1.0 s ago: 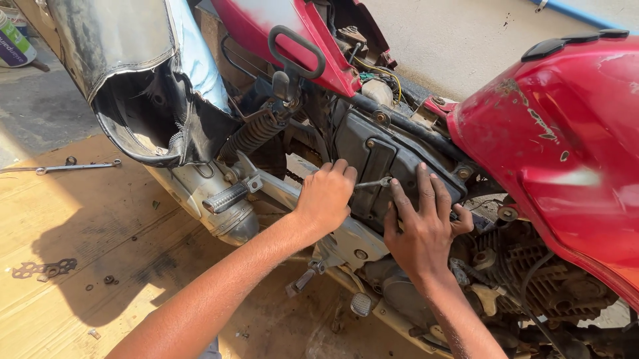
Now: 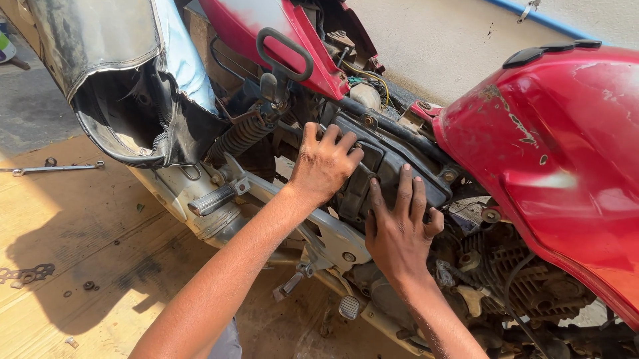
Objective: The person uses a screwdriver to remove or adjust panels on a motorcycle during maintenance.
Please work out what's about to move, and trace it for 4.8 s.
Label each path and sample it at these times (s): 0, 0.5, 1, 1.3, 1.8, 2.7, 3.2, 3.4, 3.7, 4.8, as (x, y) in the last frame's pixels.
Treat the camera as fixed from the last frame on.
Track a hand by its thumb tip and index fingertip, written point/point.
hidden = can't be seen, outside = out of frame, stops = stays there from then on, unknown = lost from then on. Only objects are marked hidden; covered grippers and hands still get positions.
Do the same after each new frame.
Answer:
small silver open-end wrench: (351, 160) (361, 163) (349, 189) (346, 176) (353, 169) (356, 165) (356, 162) (356, 163) (351, 175) (337, 179)
left hand: (348, 159)/(346, 155) (347, 155)/(345, 153) (331, 201)/(339, 184) (321, 179)/(333, 164) (338, 168)/(343, 161) (346, 158)/(350, 153) (347, 157)/(348, 153) (347, 159)/(348, 156) (331, 173)/(337, 168) (309, 175)/(319, 166)

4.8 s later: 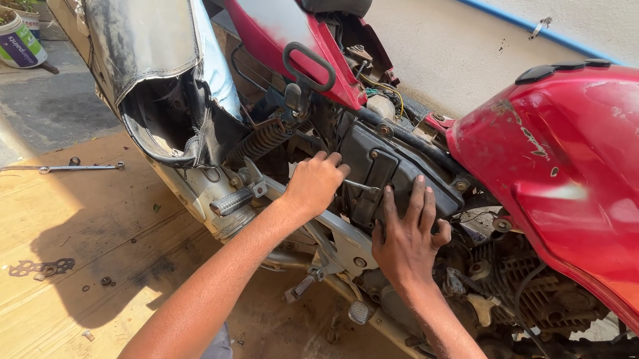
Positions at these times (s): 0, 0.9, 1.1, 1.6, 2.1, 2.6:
small silver open-end wrench: (352, 183) (367, 169) (373, 167) (370, 170) (366, 193) (356, 180)
left hand: (326, 179)/(336, 171) (347, 165)/(355, 156) (365, 160)/(370, 150) (348, 168)/(357, 160) (352, 204)/(347, 189) (327, 182)/(340, 170)

